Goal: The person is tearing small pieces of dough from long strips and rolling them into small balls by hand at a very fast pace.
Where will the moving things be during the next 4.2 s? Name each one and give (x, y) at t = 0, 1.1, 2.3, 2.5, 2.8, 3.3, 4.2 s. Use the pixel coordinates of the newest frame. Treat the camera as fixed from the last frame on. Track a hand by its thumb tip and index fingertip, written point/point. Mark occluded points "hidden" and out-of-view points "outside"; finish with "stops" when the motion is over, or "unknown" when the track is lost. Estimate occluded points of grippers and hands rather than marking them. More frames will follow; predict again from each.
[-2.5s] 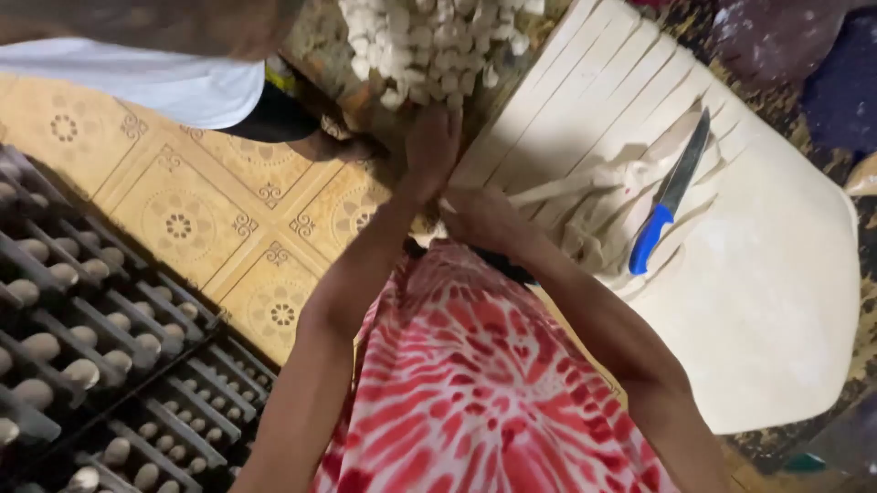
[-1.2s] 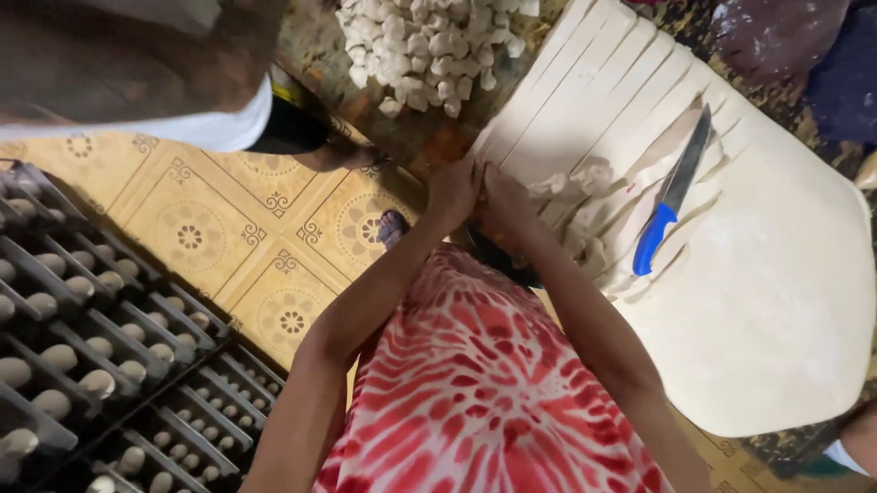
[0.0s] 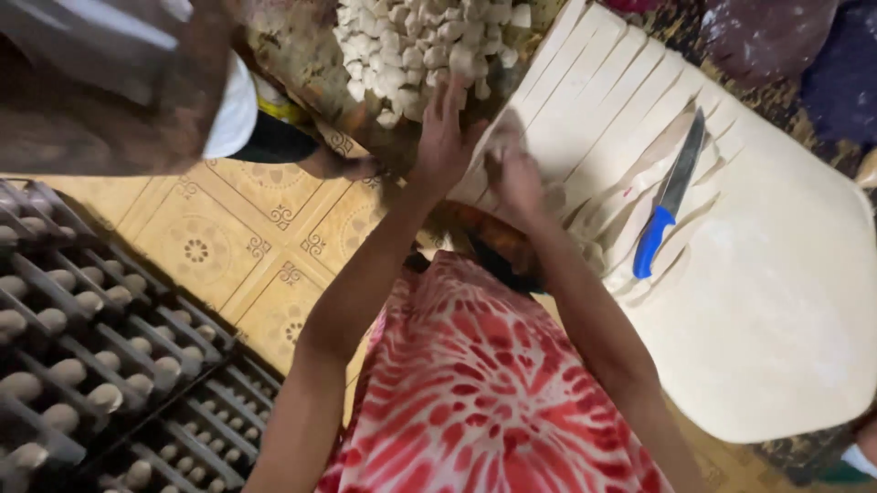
long dough strip: (540, 189) (541, 194) (513, 144) (484, 161) (477, 169) (486, 157) (490, 186)
left hand: (483, 119)/(459, 74) (494, 151)/(481, 179) (493, 109)/(469, 66) (477, 177)/(488, 156) (487, 160)/(469, 181) (487, 181)/(492, 148) (491, 129)/(480, 151)
right hand: (490, 157)/(510, 133) (475, 191)/(487, 160) (505, 151)/(520, 114) (480, 174)/(486, 163) (468, 196)/(478, 189) (478, 190)/(488, 155) (477, 199)/(487, 188)

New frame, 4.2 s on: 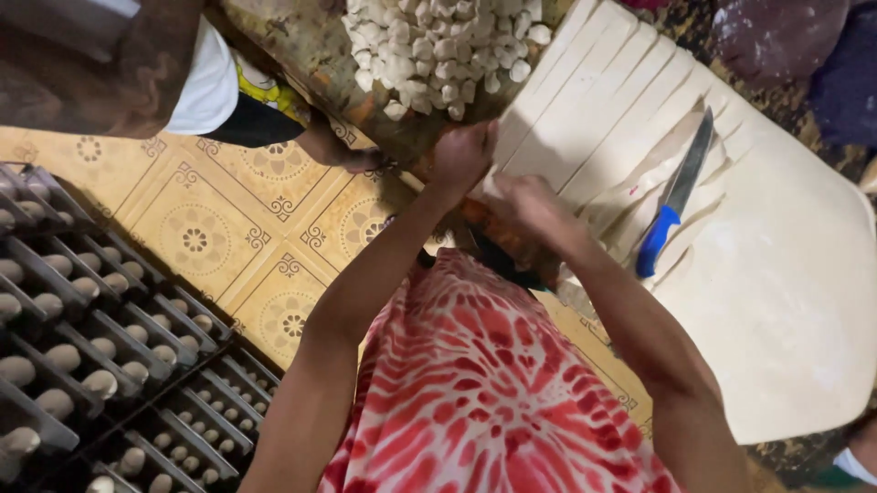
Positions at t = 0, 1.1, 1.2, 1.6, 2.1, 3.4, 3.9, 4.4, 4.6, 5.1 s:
left hand: (495, 128)/(483, 150) (486, 182)/(482, 172) (490, 167)/(484, 191) (483, 118)/(475, 144) (495, 166)/(491, 192) (488, 164)/(474, 193) (494, 188)/(494, 189) (488, 166)/(476, 184) (476, 93)/(455, 89) (491, 209)/(480, 214)
right hand: (481, 197)/(491, 187) (482, 223)/(481, 173) (490, 220)/(498, 175) (447, 229)/(449, 199) (481, 202)/(494, 174) (477, 209)/(487, 212) (486, 202)/(484, 174) (477, 210)/(489, 210) (435, 224)/(464, 225) (484, 232)/(483, 200)

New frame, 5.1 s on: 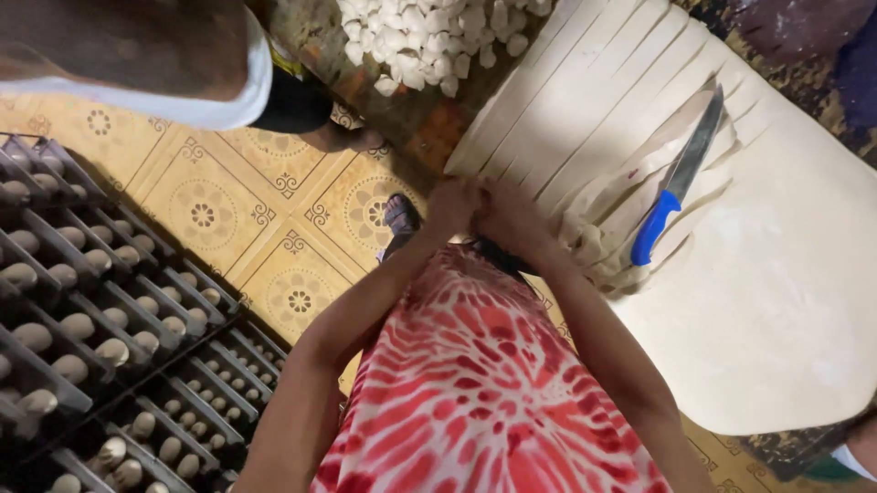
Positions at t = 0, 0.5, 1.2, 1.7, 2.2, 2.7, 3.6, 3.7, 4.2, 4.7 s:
blue-handled knife: (681, 177) (681, 177) (681, 177) (681, 177) hidden hidden (706, 225) (728, 197) (698, 233) (698, 233)
long dough strip: hidden hidden hidden hidden hidden hidden hidden (666, 148) (486, 159) (481, 156)
left hand: (483, 194)/(472, 198) (430, 124)/(423, 147) (520, 209)/(512, 210) (588, 216)/(576, 215) (591, 217)/(575, 211) (546, 207)/(549, 208) unknown
right hand: (470, 217)/(472, 184) (402, 211)/(416, 212) (567, 245)/(573, 233) (609, 349)/(603, 351) (559, 353)/(563, 332) (562, 322)/(573, 320) (698, 252)/(735, 241) (707, 218)/(728, 205) (470, 175)/(490, 146) (511, 216)/(532, 220)

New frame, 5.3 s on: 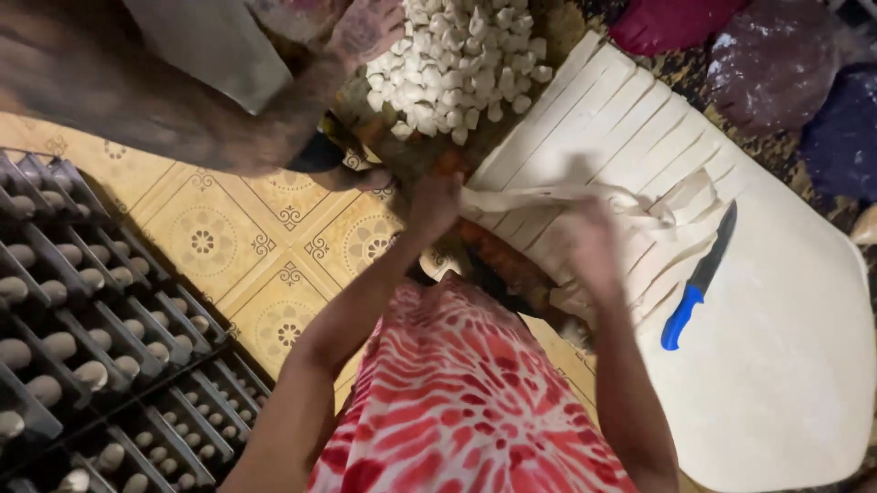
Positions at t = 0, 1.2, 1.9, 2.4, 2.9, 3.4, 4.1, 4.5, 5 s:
left hand: (461, 175)/(461, 194) (466, 193)/(462, 211) (456, 122)/(449, 95) (474, 178)/(461, 200) (477, 159)/(463, 138) (478, 173)/(465, 200) (481, 180)/(468, 200) (472, 132)/(464, 134) (484, 175)/(470, 199)
right hand: (548, 233)/(561, 210) (456, 227)/(469, 214) (457, 191)/(466, 174) (454, 227)/(474, 207) (474, 183)/(488, 162) (469, 213)/(475, 201) (447, 222)/(467, 188) (464, 213)/(474, 199) (465, 227)/(479, 189)

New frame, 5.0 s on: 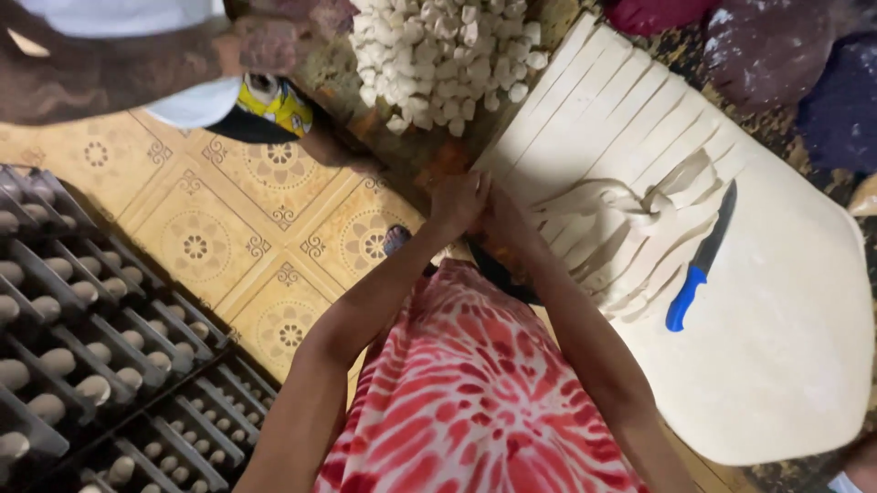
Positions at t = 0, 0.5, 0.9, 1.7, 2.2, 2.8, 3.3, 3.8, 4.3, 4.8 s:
long dough strip: (575, 194) (590, 199) (581, 199) (579, 201) (586, 203) (585, 232) (577, 225) (577, 225) (579, 232) (582, 230)
left hand: (493, 171)/(478, 197) (500, 152)/(476, 103) (499, 177)/(482, 195) (496, 178)/(483, 198) (504, 215)/(505, 170) (484, 135)/(474, 109) (495, 172)/(483, 189) (494, 207)/(496, 203) (488, 134)/(475, 114) (512, 197)/(513, 193)
right hand: (471, 224)/(484, 184) (463, 216)/(469, 194) (477, 224)/(491, 214) (485, 220)/(499, 207) (496, 197)/(502, 176) (504, 186)/(516, 161) (480, 227)/(493, 214) (500, 250)/(497, 195) (485, 204)/(489, 190) (509, 218)/(518, 210)

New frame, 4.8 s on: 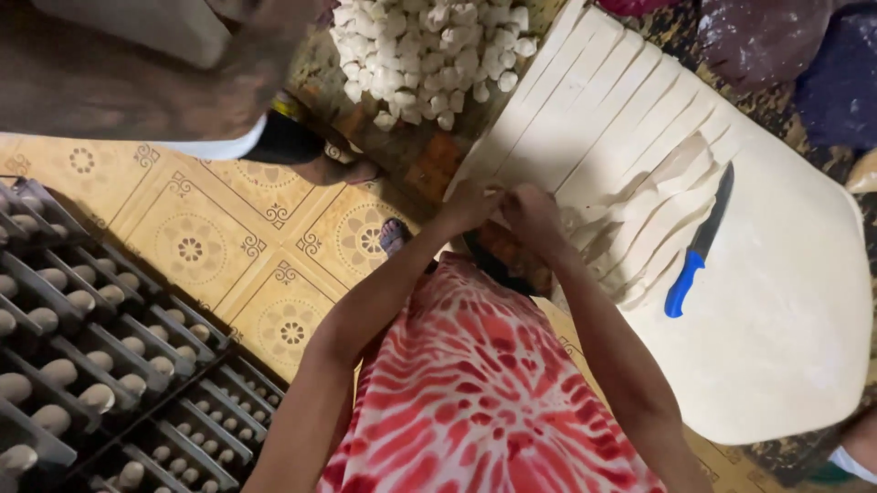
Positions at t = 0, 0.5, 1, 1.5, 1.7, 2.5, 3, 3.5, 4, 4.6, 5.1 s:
long dough strip: (573, 216) (558, 208) (564, 219) (528, 217) (541, 216) (529, 208) (516, 192) (525, 209) (519, 207) (557, 219) (551, 206)
left hand: (500, 186)/(501, 182) (474, 122)/(463, 112) (490, 202)/(492, 197) (510, 213)/(508, 204) (512, 209)/(518, 204) (524, 174)/(506, 191) (514, 201)/(527, 187) (518, 198)/(520, 193) (506, 196)/(514, 193) (500, 174)/(483, 192) (483, 164)/(472, 140)
right hand: (498, 207)/(507, 199) (486, 192)/(489, 198) (491, 212)/(495, 197) (556, 217)/(568, 206) (567, 225)/(577, 213) (513, 222)/(512, 209) (525, 205)/(524, 185) (567, 356)/(596, 310) (580, 314)/(593, 289) (476, 222)/(488, 208) (476, 161)/(475, 160)

